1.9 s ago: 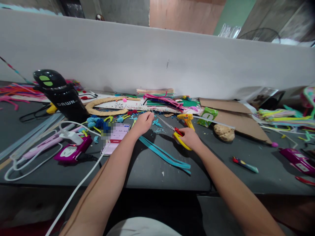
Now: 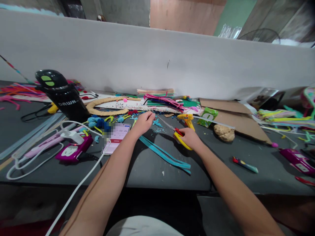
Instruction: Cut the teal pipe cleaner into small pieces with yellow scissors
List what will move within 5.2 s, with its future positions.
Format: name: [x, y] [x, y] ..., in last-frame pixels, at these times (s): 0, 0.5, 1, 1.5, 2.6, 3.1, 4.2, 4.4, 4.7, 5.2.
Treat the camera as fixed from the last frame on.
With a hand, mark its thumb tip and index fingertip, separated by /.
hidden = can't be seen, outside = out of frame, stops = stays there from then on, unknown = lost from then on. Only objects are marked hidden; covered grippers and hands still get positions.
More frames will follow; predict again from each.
small teal pipe cleaner piece: [153, 113] [153, 113] [153, 113] [153, 113] [154, 116] [154, 116] [154, 116] [154, 116] [154, 116] [143, 124]
left hand: [155, 115]/[153, 121] [155, 115]/[154, 121] [155, 116]/[154, 121] [154, 115]/[153, 120] [155, 116]/[154, 121] [155, 117]/[155, 121] [155, 117]/[154, 121] [155, 117]/[155, 121] [155, 117]/[155, 121] [143, 119]/[141, 123]

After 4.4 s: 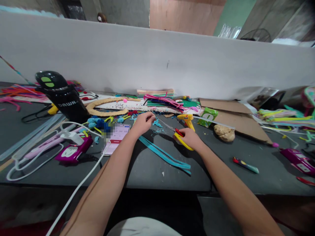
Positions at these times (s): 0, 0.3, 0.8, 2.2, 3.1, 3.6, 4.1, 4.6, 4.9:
small teal pipe cleaner piece: [154, 116] [154, 116] [143, 125] hidden hidden hidden hidden hidden hidden
small teal pipe cleaner piece: hidden hidden hidden [150, 122] [149, 114] [151, 117] [151, 116] [152, 114] [153, 114]
left hand: [155, 118]/[154, 122] [155, 118]/[154, 122] [143, 119]/[141, 123] [149, 121]/[150, 122] [149, 116]/[150, 117] [153, 117]/[152, 116] [154, 114]/[151, 120] stops

